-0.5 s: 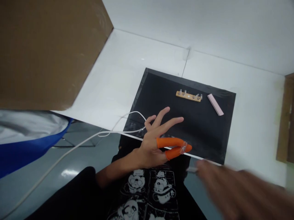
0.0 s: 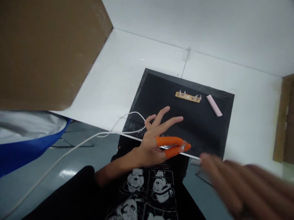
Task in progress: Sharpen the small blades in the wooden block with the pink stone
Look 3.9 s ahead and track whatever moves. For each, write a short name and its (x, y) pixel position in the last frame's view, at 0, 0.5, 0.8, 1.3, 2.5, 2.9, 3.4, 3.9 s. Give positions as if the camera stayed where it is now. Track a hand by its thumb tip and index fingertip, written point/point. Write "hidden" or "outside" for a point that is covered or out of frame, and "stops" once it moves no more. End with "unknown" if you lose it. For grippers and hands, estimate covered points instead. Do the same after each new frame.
small metal blade: (183, 147) (185, 148) (184, 146) (186, 140) (192, 97) (191, 97) (189, 96) (189, 96)
small dark gray sharpening stone: hidden (200, 155) (182, 170) (203, 145) (181, 140) (181, 139) (181, 138) (182, 136)
left hand: (182, 146)/(181, 147) (184, 146)/(183, 148) (184, 143)/(182, 145) (186, 139)/(184, 140) (188, 97)/(189, 97) (188, 99)/(187, 97) (181, 121)/(180, 108) (169, 134)/(167, 121)
right hand: (176, 198)/(171, 182) (207, 198)/(184, 176) (207, 194)/(185, 174) (213, 184)/(194, 161) (185, 145)/(181, 142) (185, 144)/(181, 141) (185, 143)/(181, 139) (183, 141)/(182, 141)

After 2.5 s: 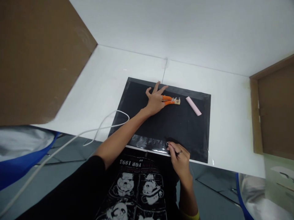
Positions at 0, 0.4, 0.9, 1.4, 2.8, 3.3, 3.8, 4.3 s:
small dark gray sharpening stone: (167, 142) (167, 141) (167, 140) (168, 138) (182, 127) (181, 128) hidden hidden
left hand: (170, 101)/(171, 100) (171, 102)/(170, 100) (163, 123)/(162, 111) (154, 137)/(152, 125) (172, 112)/(168, 100) (176, 104)/(175, 94) (167, 113)/(176, 96) (174, 115)/(185, 96)
right hand: (170, 147)/(167, 144) (170, 146)/(166, 143) (170, 145)/(167, 141) (169, 143)/(169, 144) (186, 129)/(182, 127) (185, 129)/(180, 129) (217, 167)/(237, 174) (289, 189)/(266, 187)

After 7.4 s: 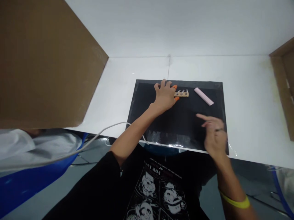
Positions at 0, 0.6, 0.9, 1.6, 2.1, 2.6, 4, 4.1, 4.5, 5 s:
left hand: (177, 98)/(176, 89) (176, 100)/(175, 90) (172, 101)/(170, 90) (181, 93)/(183, 92) (181, 92)/(184, 93) (181, 92)/(183, 92) (181, 94)/(180, 93) stops
right hand: (202, 125)/(199, 122) (196, 127)/(189, 127) (193, 128)/(189, 128) (192, 128)/(188, 126) stops

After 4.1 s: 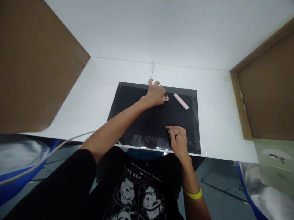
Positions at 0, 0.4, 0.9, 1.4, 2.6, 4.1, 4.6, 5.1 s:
left hand: (163, 99)/(162, 98) (161, 99)/(164, 98) (162, 99)/(162, 99) (163, 98)/(161, 99) (161, 97)/(162, 96) (148, 117)/(149, 116) (149, 122)/(149, 113) (147, 119)/(148, 118)

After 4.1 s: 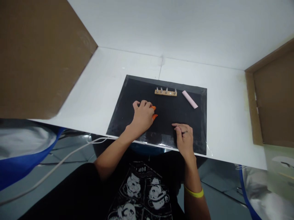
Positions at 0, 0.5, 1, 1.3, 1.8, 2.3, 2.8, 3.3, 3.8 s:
small dark gray sharpening stone: hidden hidden hidden (174, 125) (179, 125) (178, 125) (180, 123) (188, 121) (180, 122)
left hand: (154, 113)/(155, 112) (155, 118)/(155, 108) (153, 114)/(154, 114) (152, 114)/(153, 117) stops
right hand: (178, 128)/(173, 127) (178, 128)/(173, 127) (178, 128)/(173, 128) (177, 129)/(174, 128) (183, 128)/(180, 123) (181, 127)/(182, 124) (182, 126)/(183, 125) (190, 126)/(191, 123) (181, 128)/(182, 124)

